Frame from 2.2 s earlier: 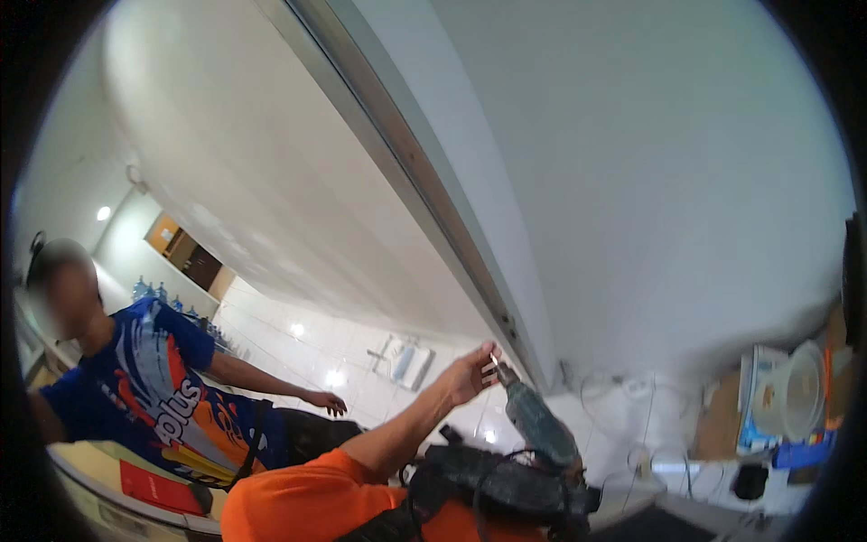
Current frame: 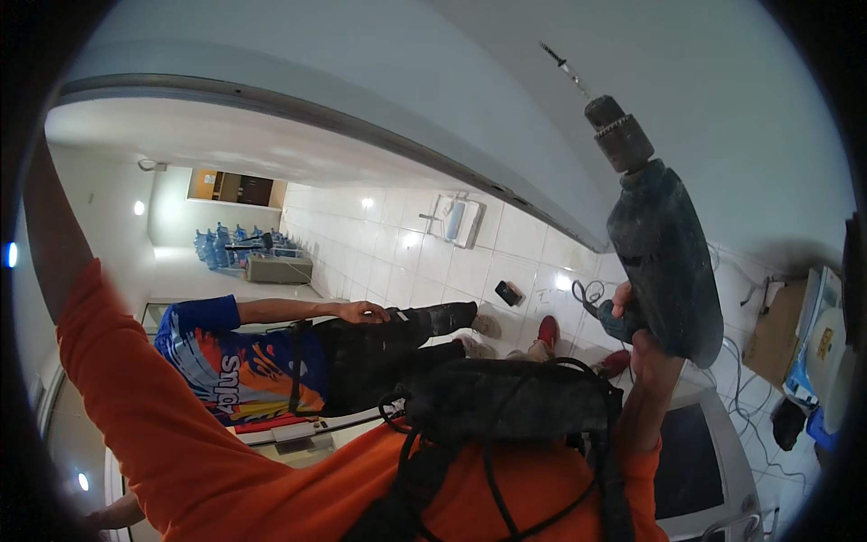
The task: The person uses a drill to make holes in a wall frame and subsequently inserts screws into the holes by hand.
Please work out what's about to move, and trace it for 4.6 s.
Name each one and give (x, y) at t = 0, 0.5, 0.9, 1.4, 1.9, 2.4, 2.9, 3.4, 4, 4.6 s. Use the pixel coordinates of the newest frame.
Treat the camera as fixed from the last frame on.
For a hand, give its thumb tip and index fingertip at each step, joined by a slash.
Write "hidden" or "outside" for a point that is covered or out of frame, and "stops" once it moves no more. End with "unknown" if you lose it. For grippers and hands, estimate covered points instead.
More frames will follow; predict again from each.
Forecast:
teal corded electric drill: (661, 257) (661, 318) (664, 316) (672, 291) (674, 252) (667, 238) (641, 384) outside outside outside
black screw: (551, 53) (591, 120) (595, 123) (585, 103) (536, 52) (503, 31) outside (49, 381) (92, 448) (95, 447)
right hand: (635, 325)/(634, 278) (626, 386)/(639, 333) (630, 386)/(637, 338) (639, 369)/(650, 308) (646, 348)/(654, 271) (644, 344)/(643, 267) (562, 472)/(589, 389) outside outside outside

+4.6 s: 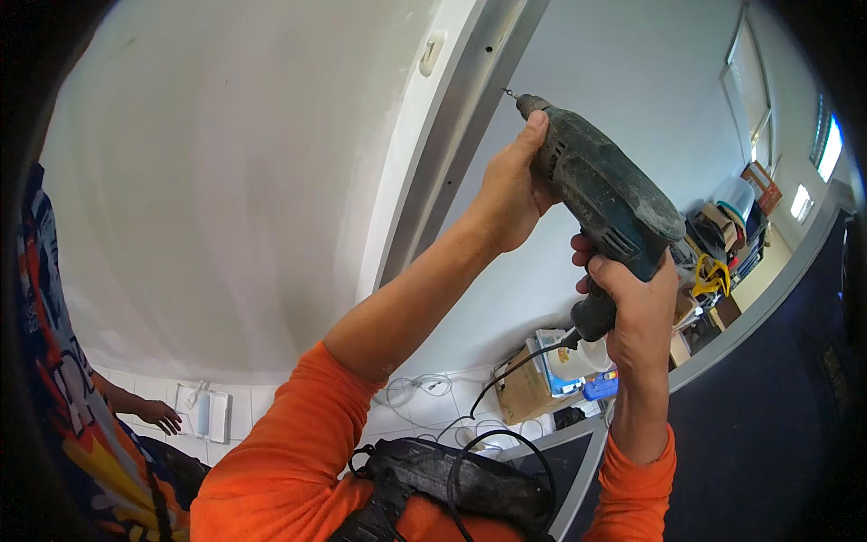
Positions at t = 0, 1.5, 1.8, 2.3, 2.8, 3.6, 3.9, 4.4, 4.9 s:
teal corded electric drill: (604, 194) (595, 191) (599, 190) (586, 160) (582, 159) (587, 154) stops
left hand: (538, 111)/(577, 131) (532, 114)/(568, 133) (557, 183)/(538, 159) (661, 251)/(639, 192) (666, 240)/(634, 187) (667, 235)/(639, 184) (672, 232)/(640, 177) (672, 235)/(642, 181) (672, 232)/(644, 172)
right hand: (597, 256)/(606, 224) (586, 252)/(592, 226) (583, 252)/(595, 228) (592, 263)/(610, 237) (599, 261)/(612, 237) (612, 261)/(622, 237) (615, 263)/(626, 236) (620, 267)/(632, 235) (622, 266)/(633, 227)

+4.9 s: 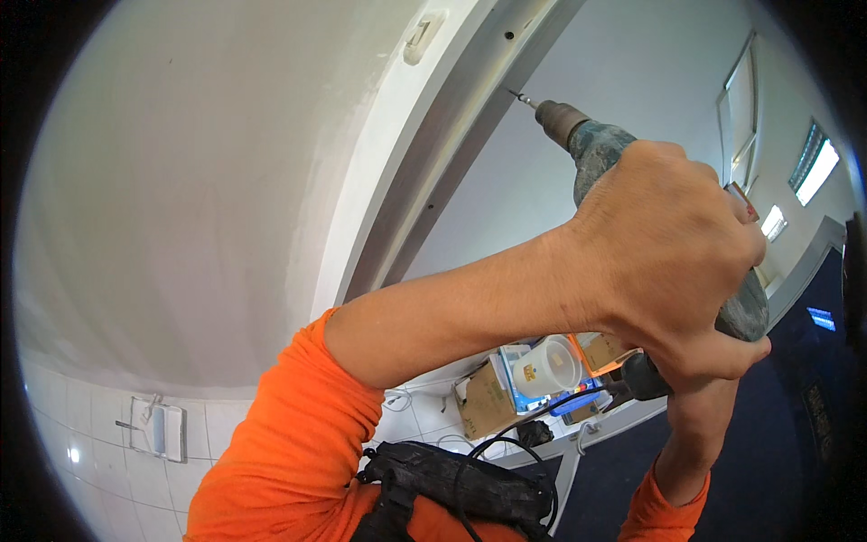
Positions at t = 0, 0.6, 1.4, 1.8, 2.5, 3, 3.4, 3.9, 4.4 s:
left hand: (738, 340)/(712, 248) (745, 340)/(722, 247) (740, 338)/(721, 245) (740, 334)/(717, 244) (740, 333)/(720, 245) (739, 326)/(710, 246) (735, 331)/(713, 248) (729, 333)/(713, 250) (738, 313)/(721, 225)
right hand: (650, 347)/(667, 297) (658, 353)/(688, 290) (658, 344)/(687, 285) (660, 346)/(689, 290) (663, 344)/(690, 290) (667, 350)/(694, 298) (659, 347)/(687, 298) (663, 353)/(690, 304) (656, 335)/(674, 285)

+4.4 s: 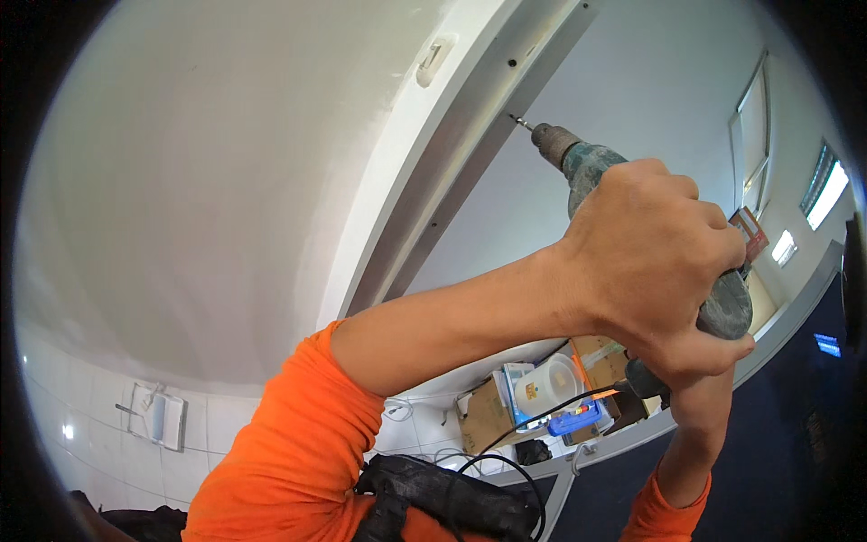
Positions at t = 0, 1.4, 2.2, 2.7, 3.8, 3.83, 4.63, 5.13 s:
teal corded electric drill: (629, 213) (594, 232) (608, 228) (608, 218) (637, 215) (637, 214) (656, 243) (650, 255)
left hand: (723, 337)/(710, 248) (676, 356)/(648, 291) (694, 353)/(672, 284) (695, 344)/(667, 274) (738, 316)/(702, 233) (738, 318)/(699, 234) (499, 95)/(534, 110) (524, 98)/(546, 106)
right hand: (643, 356)/(665, 306) (592, 363)/(610, 321) (606, 354)/(627, 306) (608, 346)/(626, 297) (638, 308)/(643, 291) (638, 308)/(643, 291) (648, 324)/(662, 284) (641, 328)/(657, 293)

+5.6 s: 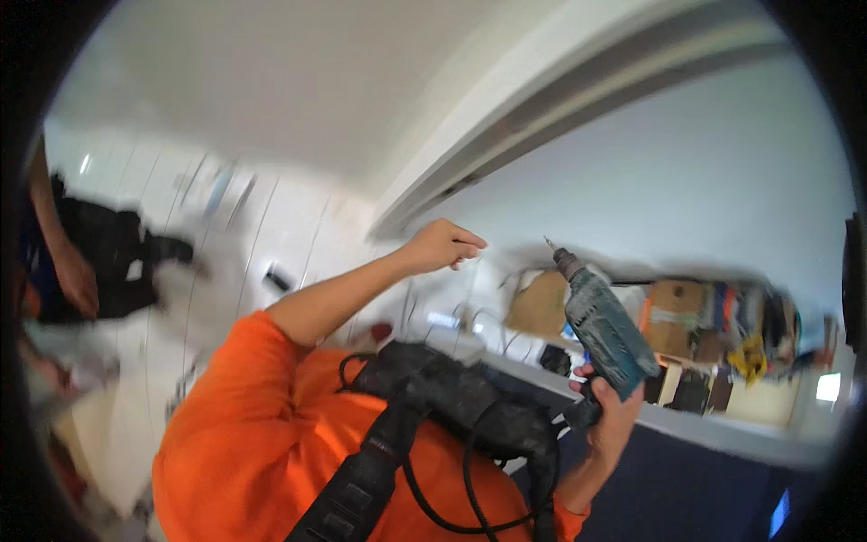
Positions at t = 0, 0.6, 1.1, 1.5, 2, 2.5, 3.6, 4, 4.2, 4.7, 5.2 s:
teal corded electric drill: (606, 329) (396, 355) (393, 353) (394, 356) (391, 351) (392, 353) (402, 265) (519, 271) (563, 295) (641, 325) (651, 341)
black screw: (480, 253) (348, 289) (308, 300) (309, 298) (309, 302) hidden hidden hidden hidden hidden hidden
thin dark metal screw: hidden (319, 290) (319, 290) (319, 290) (319, 290) (320, 288) (313, 190) (442, 90) (550, 99) hidden hidden
left hand: (474, 253)/(479, 248) (323, 317)/(321, 318) (308, 302)/(305, 304) (308, 298)/(305, 300) (308, 308)/(306, 310) (323, 291)/(319, 294) (306, 186)/(315, 189) (429, 91)/(444, 103) (533, 87)/(543, 105) (665, 196)/(680, 223) (687, 248)/(694, 271)
right hand: (600, 376)/(613, 350) (405, 370)/(406, 346) (394, 373)/(400, 351) (396, 372)/(401, 353) (391, 368)/(398, 348) (390, 368)/(401, 352) (408, 307)/(427, 268) (493, 332)/(530, 286) (530, 353)/(560, 309) (602, 382)/(603, 324) (601, 387)/(606, 355)

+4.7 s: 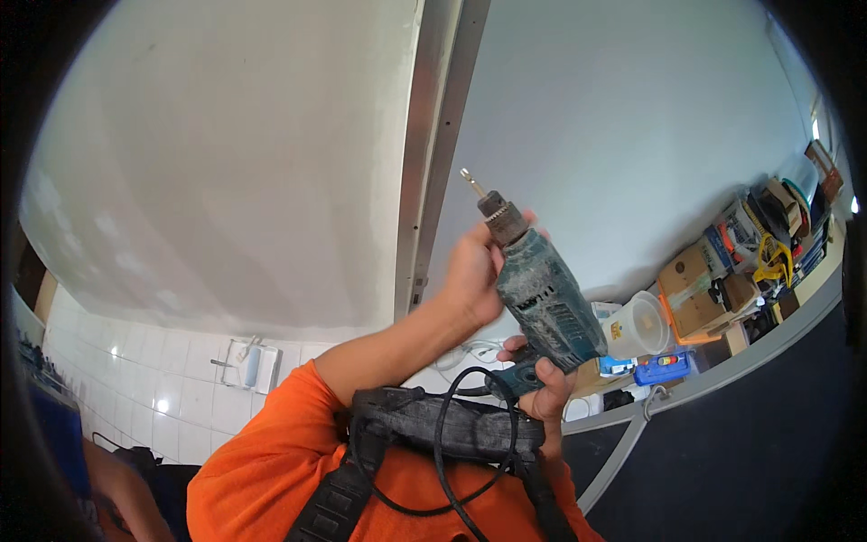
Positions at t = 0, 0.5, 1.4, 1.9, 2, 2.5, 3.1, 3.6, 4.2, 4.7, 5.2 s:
teal corded electric drill: (546, 301) (555, 305) (577, 304) (578, 301) (577, 300) (607, 208) (607, 110) (609, 102) (615, 105) (620, 80) (620, 70)
thin dark metal screw: hidden hidden (483, 128) (499, 128) (500, 129) (504, 54) (503, 27) stops
left hand: (494, 209)/(518, 216) (529, 226)/(544, 236) (469, 115)/(485, 127) (488, 108)/(504, 126) (494, 109)/(506, 126) (495, 44)/(517, 54) (502, 25)/(520, 26) (502, 25)/(521, 25) stops
right hand: (542, 360)/(534, 323) (541, 363)/(537, 340) (566, 373)/(577, 314) (561, 368)/(589, 303) (559, 366)/(590, 302) (584, 284)/(647, 212) (596, 161)/(647, 114) (598, 161)/(648, 106) (606, 163)/(662, 109) (616, 142)/(665, 79) (620, 134)/(674, 79)

